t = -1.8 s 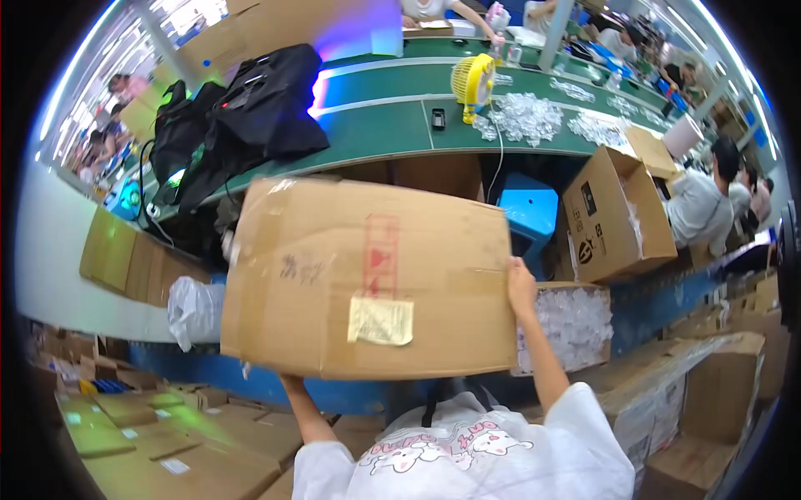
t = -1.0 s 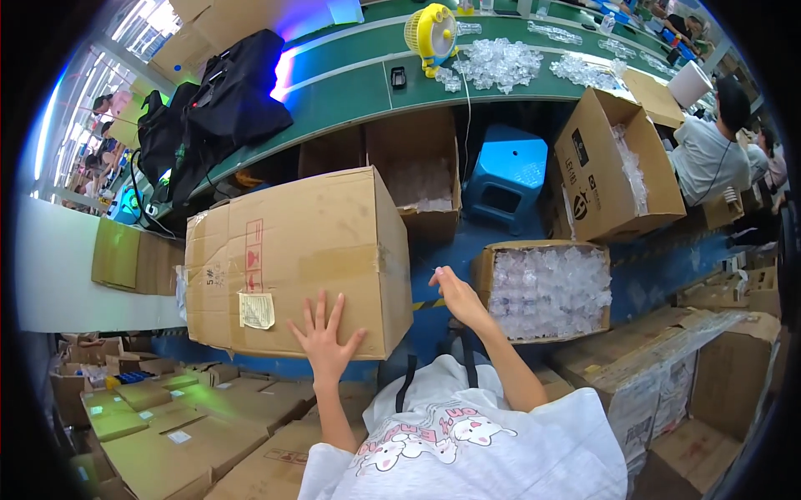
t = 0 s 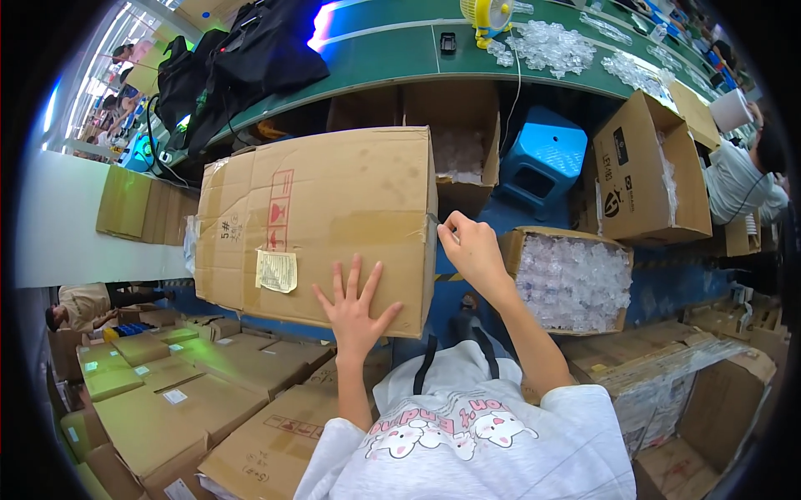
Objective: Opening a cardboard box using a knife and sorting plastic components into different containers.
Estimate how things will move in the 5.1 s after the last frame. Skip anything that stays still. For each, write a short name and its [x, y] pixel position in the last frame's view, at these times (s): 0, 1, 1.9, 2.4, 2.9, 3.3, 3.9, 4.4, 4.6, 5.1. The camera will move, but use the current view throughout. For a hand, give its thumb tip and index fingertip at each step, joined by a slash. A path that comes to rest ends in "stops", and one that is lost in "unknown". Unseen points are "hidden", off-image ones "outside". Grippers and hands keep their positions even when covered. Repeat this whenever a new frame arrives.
large taped cardboard box: hidden [313, 237] [343, 227] [356, 224] [367, 220] [367, 221] [367, 224] [411, 223] [416, 227] [421, 212]
small knife: [439, 225] [457, 230] [440, 234] [440, 238] [442, 242] [437, 247] [468, 196] [503, 137] [526, 135] hidden
right hand: [445, 226]/[451, 233] [467, 243]/[470, 239] [450, 242]/[451, 236] [447, 247]/[449, 241] [447, 248]/[450, 244] [444, 253]/[444, 247] [488, 298]/[489, 300] [517, 160]/[516, 156] [529, 156]/[531, 152] [553, 311]/[555, 310]

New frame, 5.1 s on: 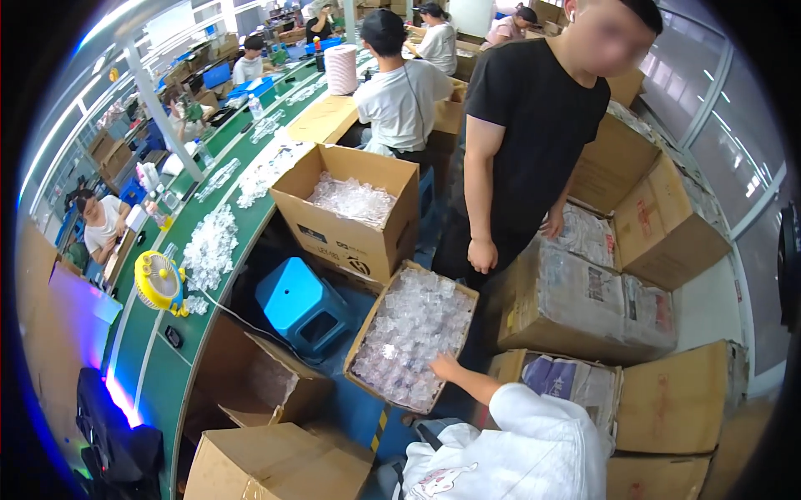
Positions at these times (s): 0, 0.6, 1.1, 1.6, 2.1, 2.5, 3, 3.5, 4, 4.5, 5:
large taped cardboard box: [275, 467] [238, 480] [224, 499] outside outside outside outside outside [210, 488] [215, 480] [235, 489]
small knife: hidden hidden [379, 336] [229, 351] [235, 410] [247, 469] [300, 447] [309, 452] [256, 457] [261, 433] [278, 373]
left hand: outside outside outside outside outside [301, 481]/[298, 489] [303, 477]/[296, 484] [300, 485]/[294, 491] outside outside outside
right hand: [429, 368]/[430, 365] [334, 396]/[336, 393] [378, 340]/[385, 340] [226, 351]/[231, 354] [248, 463]/[244, 466] [241, 457]/[241, 461] [299, 438]/[294, 438] [314, 449]/[312, 448] [257, 446]/[255, 446] [263, 420]/[260, 422] [280, 371]/[281, 369]

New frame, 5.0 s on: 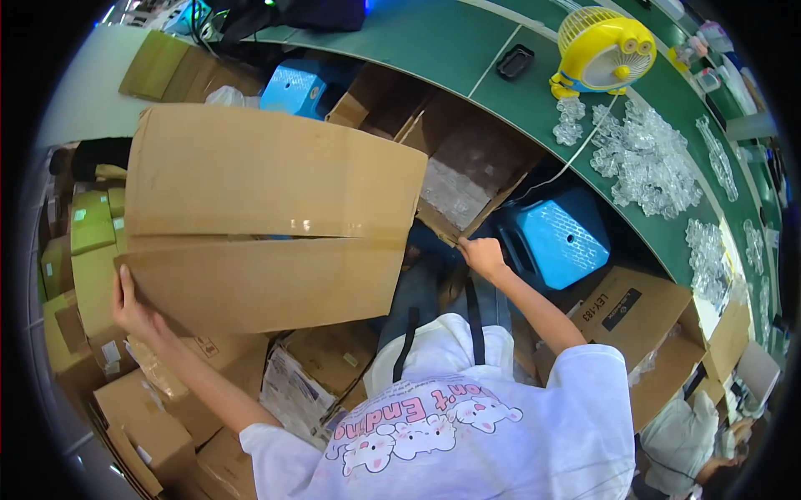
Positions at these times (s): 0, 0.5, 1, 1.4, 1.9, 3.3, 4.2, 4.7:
large taped cardboard box: [269, 219] [272, 229] [268, 230] [268, 234] [265, 234] [263, 251] [277, 254] [276, 253]
small knife: [458, 241] [423, 214] [417, 205] [422, 214] [415, 250] [420, 230] [385, 250] [393, 243]
left hand: [124, 269]/[121, 263] [135, 299]/[135, 292] [134, 303]/[134, 296] [135, 298]/[135, 291] [135, 308]/[131, 299] [135, 344]/[130, 335] [149, 349]/[143, 341] [147, 347]/[140, 337]
right hand: [459, 247]/[463, 246] [423, 222]/[422, 228] [415, 213]/[414, 219] [421, 225]/[419, 231] [418, 257]/[417, 260] [423, 242]/[425, 240] [406, 260]/[404, 256] [408, 255]/[412, 249]

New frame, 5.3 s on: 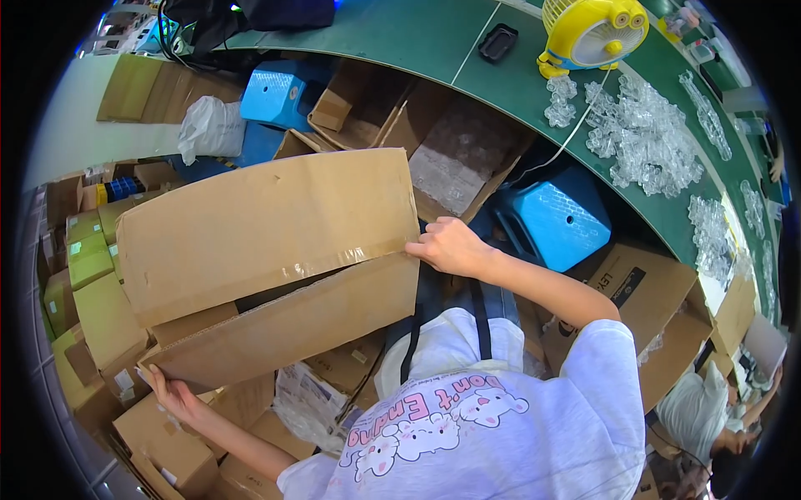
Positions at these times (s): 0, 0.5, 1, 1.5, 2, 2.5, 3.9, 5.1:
large taped cardboard box: [273, 265] [272, 263] [268, 244] [279, 240] [278, 224] [263, 232] [200, 286] [206, 245]
small knife: [405, 250] [425, 245] [483, 228] [671, 231] [692, 226] hidden hidden hidden
left hand: [156, 376]/[148, 366] [152, 376]/[147, 365] [160, 383]/[142, 376] [165, 400]/[154, 393] [139, 388]/[139, 376] [186, 381]/[174, 366] [176, 384]/[176, 377] [241, 304]/[211, 299]
right hand: [424, 253]/[422, 251] [445, 246]/[441, 244] [486, 233]/[490, 229] [663, 226]/[660, 229] [571, 182]/[583, 165] [300, 231]/[276, 230] [246, 161]/[245, 137] [143, 202]/[145, 185]

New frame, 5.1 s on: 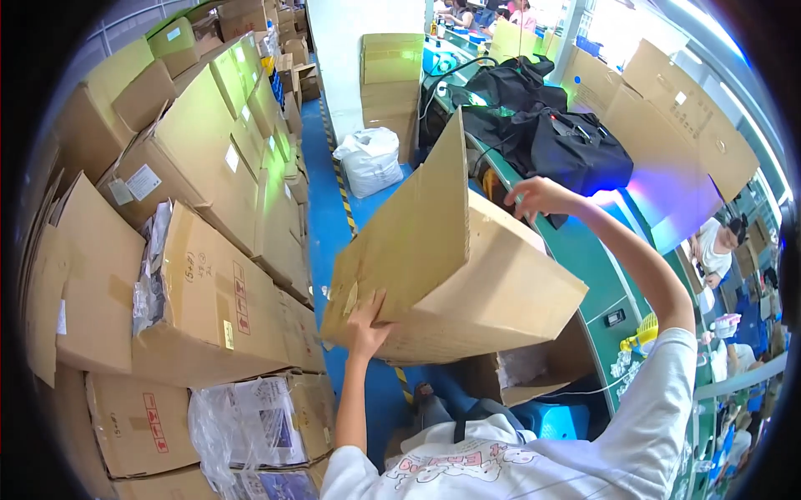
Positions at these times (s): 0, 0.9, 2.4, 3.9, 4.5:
large taped cardboard box: [444, 269] [466, 245] [345, 245] hidden hidden
left hand: [396, 326]/[381, 295] [387, 349]/[376, 327] [290, 381]/[276, 371] unknown
right hand: [518, 215]/[509, 203] [506, 143]/[503, 131] [483, 236]/[474, 231] unknown

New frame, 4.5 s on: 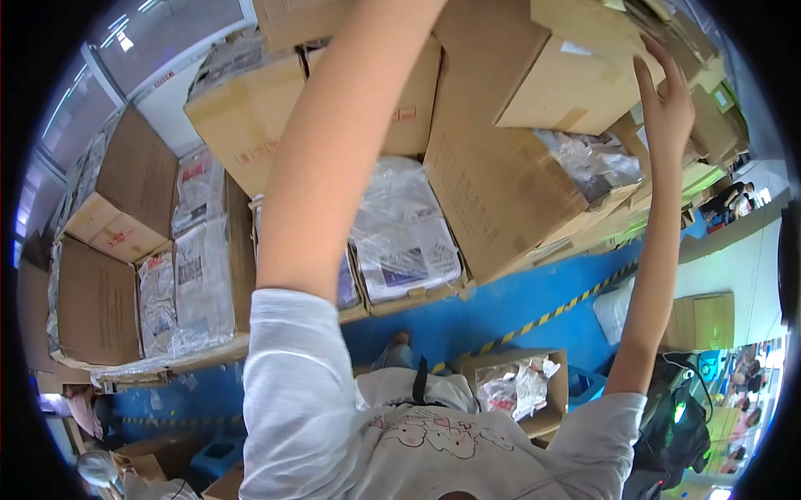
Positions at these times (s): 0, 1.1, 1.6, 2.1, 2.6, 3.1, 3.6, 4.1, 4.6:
left hand: outside [373, 411]/[372, 409] [344, 405]/[344, 407] [430, 304]/[431, 306] [326, 368]/[322, 370] [457, 335]/[454, 337] [509, 334]/[506, 335] [575, 333]/[573, 334] [532, 352]/[530, 351]
right hand: [638, 67]/[646, 49] [463, 374]/[464, 376] [507, 444]/[507, 444] outside [471, 466]/[470, 469] [457, 467]/[451, 469] [498, 463]/[493, 464] [470, 464]/[466, 463] [464, 452]/[461, 459]

